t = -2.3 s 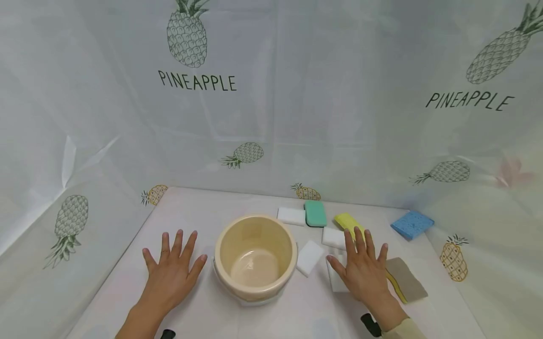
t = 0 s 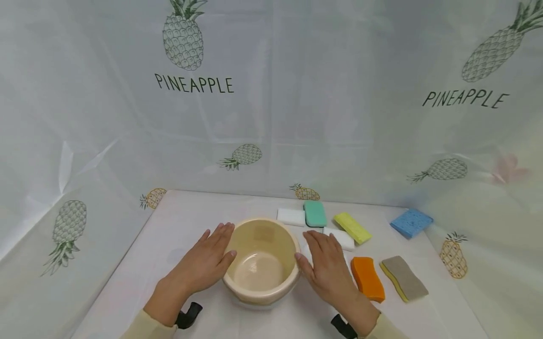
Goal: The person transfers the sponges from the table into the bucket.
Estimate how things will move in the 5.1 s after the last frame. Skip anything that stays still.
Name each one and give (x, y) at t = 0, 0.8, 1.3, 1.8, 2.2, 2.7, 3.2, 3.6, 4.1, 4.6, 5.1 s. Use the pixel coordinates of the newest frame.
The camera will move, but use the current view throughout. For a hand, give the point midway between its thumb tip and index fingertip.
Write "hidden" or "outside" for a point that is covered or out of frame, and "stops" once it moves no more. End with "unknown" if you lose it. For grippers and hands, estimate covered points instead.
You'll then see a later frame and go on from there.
yellow sponge: (352, 228) (352, 228) (352, 228) (353, 222) (350, 221) (354, 219) (354, 220) (357, 215) (357, 214) (353, 217) (352, 216)
white sponge: (339, 238) (339, 238) (339, 238) (345, 228) (341, 225) (343, 220) (343, 219) (344, 220) (344, 220) (341, 239) (341, 239)
right hand: (303, 247) (366, 226) (368, 231) (370, 233) (368, 230) (366, 230) (366, 233) (368, 228) stops

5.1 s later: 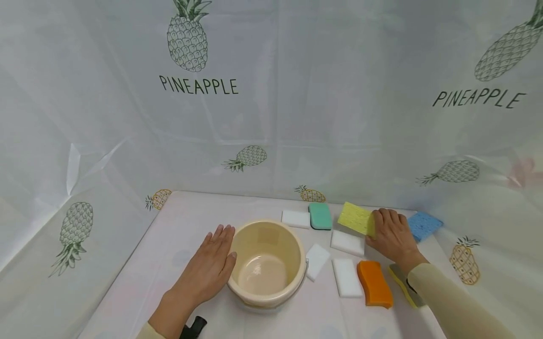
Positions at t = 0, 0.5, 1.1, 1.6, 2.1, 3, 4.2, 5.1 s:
yellow sponge: (359, 219) (344, 216) (299, 224) (274, 242) (264, 254) (262, 257) (264, 276) (264, 276)
right hand: (377, 228) (362, 224) (316, 232) (290, 248) (279, 259) (274, 262) (282, 246) (353, 224)

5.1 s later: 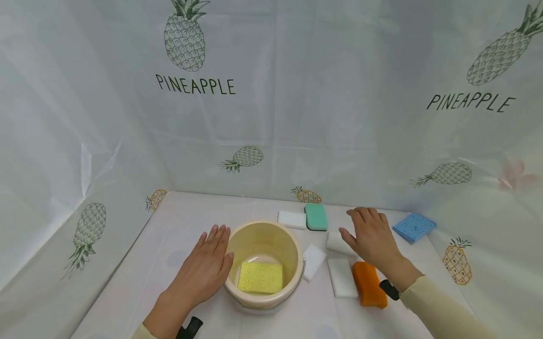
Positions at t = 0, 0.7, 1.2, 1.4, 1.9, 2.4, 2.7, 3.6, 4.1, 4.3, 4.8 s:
blue sponge: (414, 227) (414, 227) (414, 227) (414, 227) (415, 214) (415, 213) (415, 215) (413, 228) stops
right hand: (349, 225) (392, 222) (399, 230) (396, 232) (400, 236) (399, 236) (401, 240) (423, 251) (429, 253) (430, 256) (423, 256)

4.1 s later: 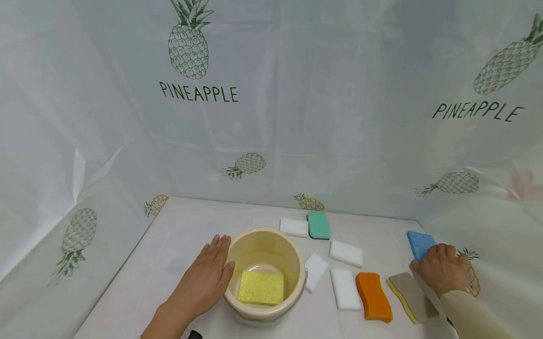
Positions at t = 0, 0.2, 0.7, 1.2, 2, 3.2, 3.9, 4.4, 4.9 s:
blue sponge: (423, 246) (424, 246) (423, 244) (402, 239) (403, 242) (388, 234) (373, 229) (363, 227) (339, 223)
right hand: (435, 264) (437, 267) (429, 267) (416, 261) (418, 259) (405, 247) (393, 238) (382, 236) (353, 231)

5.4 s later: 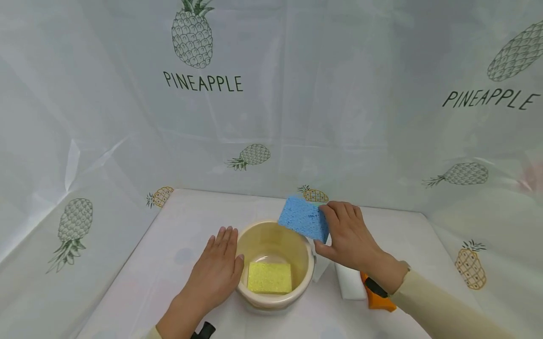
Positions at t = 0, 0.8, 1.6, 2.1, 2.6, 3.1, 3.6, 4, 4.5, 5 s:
blue sponge: (305, 219) (276, 253) (269, 262) (271, 274) stops
right hand: (323, 227) (290, 255) (280, 264) (280, 262) (292, 247) (326, 226) (345, 222) (354, 225) (366, 246) (380, 279)

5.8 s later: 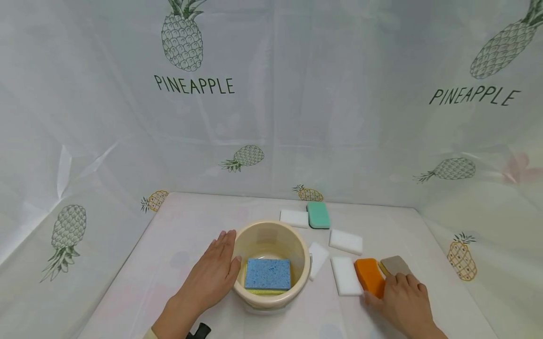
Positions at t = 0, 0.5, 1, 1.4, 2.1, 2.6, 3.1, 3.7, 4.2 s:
gray and yellow scouring sponge: (398, 269) (396, 265) (397, 271) (399, 269) (388, 247) (363, 234) (334, 219) (284, 218) (264, 240)
right hand: (383, 298) (387, 289) (412, 289) (414, 287) (404, 261) (379, 245) (349, 229) (295, 226) (273, 249)

